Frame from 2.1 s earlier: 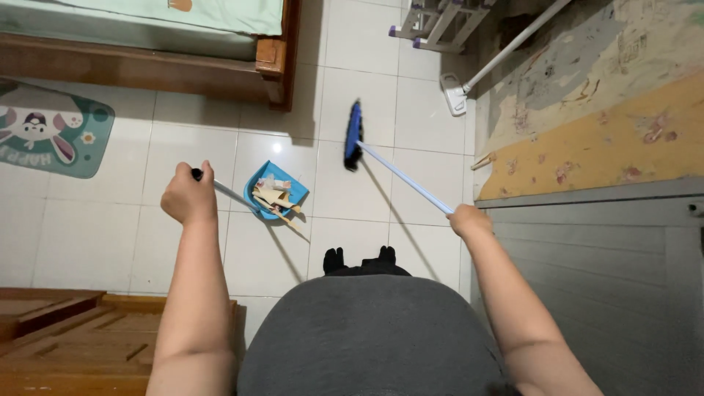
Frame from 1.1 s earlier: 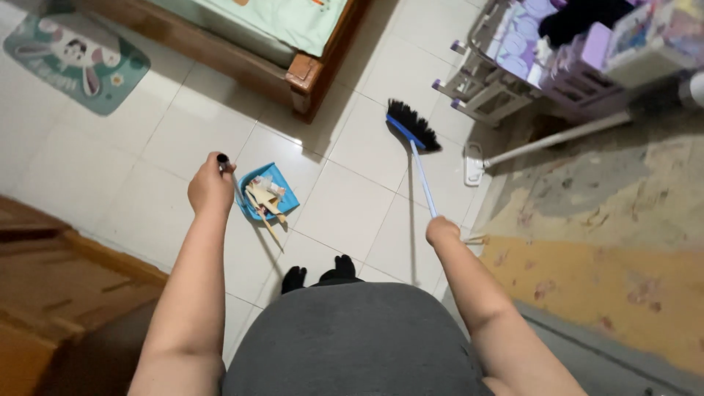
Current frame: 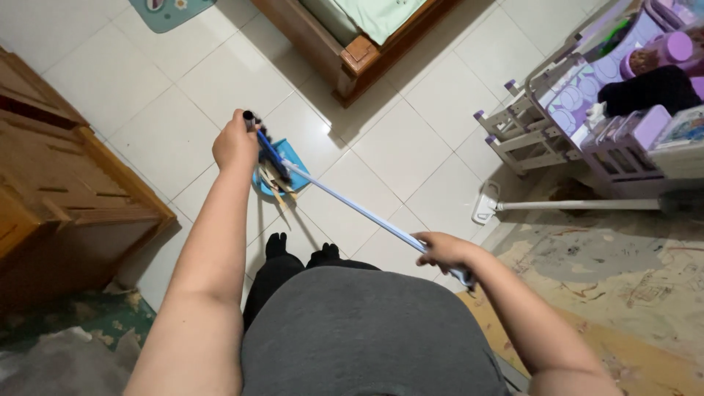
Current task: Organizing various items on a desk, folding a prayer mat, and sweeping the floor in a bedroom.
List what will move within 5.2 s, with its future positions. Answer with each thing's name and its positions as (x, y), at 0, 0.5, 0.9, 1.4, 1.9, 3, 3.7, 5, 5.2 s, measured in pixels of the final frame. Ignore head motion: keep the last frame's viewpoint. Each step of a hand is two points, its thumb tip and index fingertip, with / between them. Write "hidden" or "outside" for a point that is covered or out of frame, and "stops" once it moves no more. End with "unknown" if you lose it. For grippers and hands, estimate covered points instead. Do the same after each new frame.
blue broom with black bristles: (341, 198) (346, 188) (343, 186) (333, 197) (330, 180) (218, 119) (113, 145) (244, 199) (267, 179)
blue long-handled dustpan with scraps: (279, 173) (278, 175) (275, 174) (266, 185) (252, 188) (114, 228) (79, 236) (148, 262) (156, 274)
left hand: (254, 125)/(244, 120) (249, 130)/(243, 127) (242, 138)/(236, 132) (231, 152)/(220, 151) (189, 183)/(176, 182) (89, 238)/(74, 240) (76, 230)/(62, 228) (89, 290)/(76, 293) (87, 346)/(74, 349)
right hand: (418, 264)/(412, 236) (403, 249)/(399, 232) (419, 263)/(412, 232) (392, 257)/(387, 236) (419, 249)/(409, 223) (271, 159)/(270, 147) (189, 138)/(174, 129) (355, 202)/(331, 183) (360, 203)/(339, 179)

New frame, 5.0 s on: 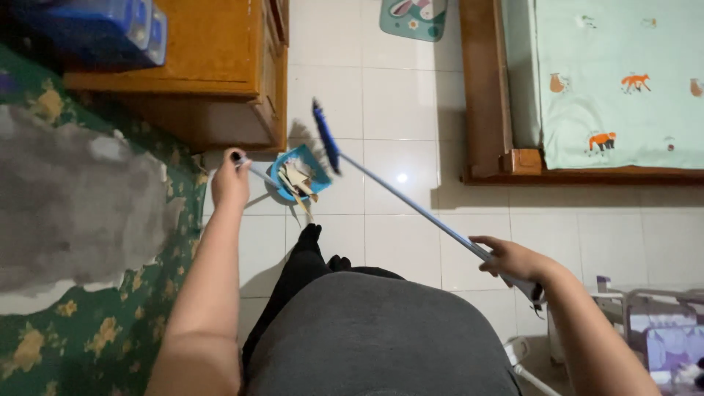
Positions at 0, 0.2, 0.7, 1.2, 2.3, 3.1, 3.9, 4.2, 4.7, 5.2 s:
blue broom with black bristles: (396, 194) (418, 194) (353, 220) (251, 201) (214, 220) (215, 234) (212, 331) (217, 295) (207, 338) (228, 290)
blue long-handled dustpan with scraps: (295, 176) (292, 188) (232, 250) (158, 299) (117, 334) (102, 359) (123, 359) (123, 354) (126, 356) (117, 369)
left hand: (250, 161)/(241, 155) (213, 195)/(206, 189) (131, 285)/(126, 279) (76, 357)/(70, 351) outside/(49, 393) outside (82, 353)/(68, 355) (91, 364)/(81, 361) (97, 366)/(88, 364) outside
right hand: (483, 268)/(469, 238) (475, 270)/(469, 239) (410, 271)/(403, 251) (297, 231)/(293, 218) (279, 259)/(267, 239) (282, 265)/(283, 249) (307, 336)/(283, 313) (309, 327)/(287, 299) (283, 358)/(276, 331) (312, 329)/(295, 300)

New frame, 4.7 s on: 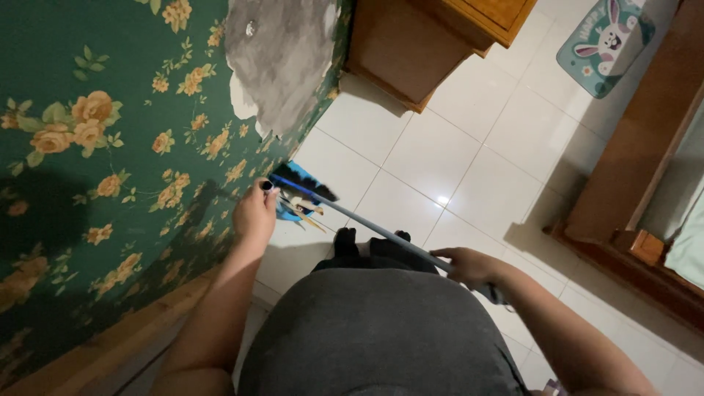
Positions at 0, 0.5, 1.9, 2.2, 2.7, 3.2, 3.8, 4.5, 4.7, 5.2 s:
blue broom with black bristles: (368, 224) (397, 196) (434, 217) (406, 241) (448, 203) (403, 217) (452, 195) (452, 203) (438, 214) (433, 180)
blue long-handled dustpan with scraps: (295, 198) (287, 203) (327, 246) (332, 253) (332, 244) (330, 241) (336, 239) (351, 214) (347, 218) (344, 221)
left hand: (273, 191)/(265, 186) (257, 217)/(247, 212) (276, 269)/(265, 265) (277, 258)/(266, 256) (263, 271)/(254, 272) (261, 243)/(247, 242) (279, 235)/(269, 237) (304, 195)/(292, 196) (297, 196)/(285, 193) (294, 212)/(280, 207)
right hand: (441, 277)/(431, 253) (468, 269)/(455, 238) (505, 258)/(484, 236) (481, 264)/(459, 242) (535, 242)/(511, 217) (466, 247)/(447, 228) (539, 233)/(517, 208) (498, 233)/(481, 212) (512, 230)/(488, 215) (486, 217)/(466, 195)

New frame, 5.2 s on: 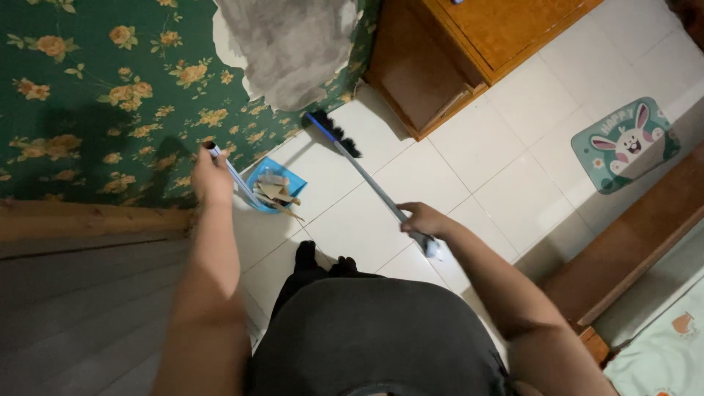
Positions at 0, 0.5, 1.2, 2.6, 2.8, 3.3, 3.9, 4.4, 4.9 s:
blue broom with black bristles: (368, 179) (350, 207) (347, 170) (338, 201) (356, 198) (473, 241) (466, 270) (441, 244) (429, 217)
blue long-handled dustpan with scraps: (272, 186) (263, 191) (265, 189) (263, 190) (263, 189) (312, 160) (403, 127) (376, 111) (340, 96)
left hand: (223, 155)/(213, 146) (226, 144)/(216, 144) (234, 147)/(224, 142) (233, 147)/(223, 139) (231, 153)/(221, 149) (229, 136)/(225, 129) (301, 41)/(305, 33) (290, 27)/(295, 19) (282, 45)/(285, 40)
right hand: (403, 231)/(397, 207) (416, 244)/(401, 221) (396, 219)/(393, 200) (433, 232)/(426, 221) (479, 244)/(467, 231) (554, 343)/(550, 331) (475, 378)/(482, 380) (422, 340)/(425, 350) (409, 318)/(417, 324)

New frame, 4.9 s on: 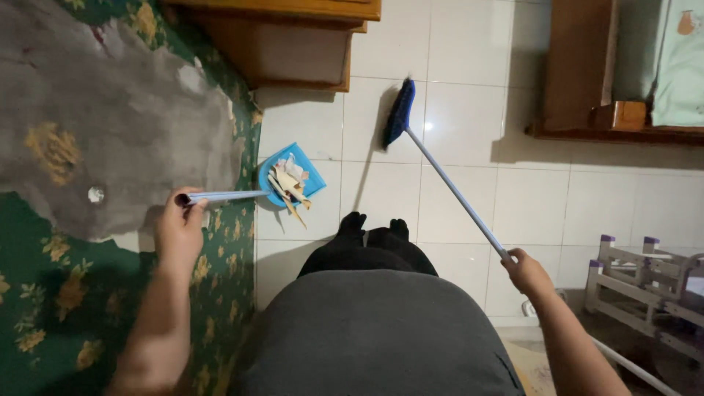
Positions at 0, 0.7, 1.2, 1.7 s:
blue broom with black bristles: (436, 166) (354, 184) (346, 188) (400, 181)
blue long-handled dustpan with scraps: (288, 178) (272, 179) (275, 179) (277, 165)
left hand: (204, 201)/(200, 193) (244, 177)/(235, 170) (229, 182)/(219, 175) (218, 189)/(210, 181)
right hand: (503, 260)/(509, 254) (454, 258)/(456, 247) (465, 261)/(465, 247) (532, 278)/(529, 265)

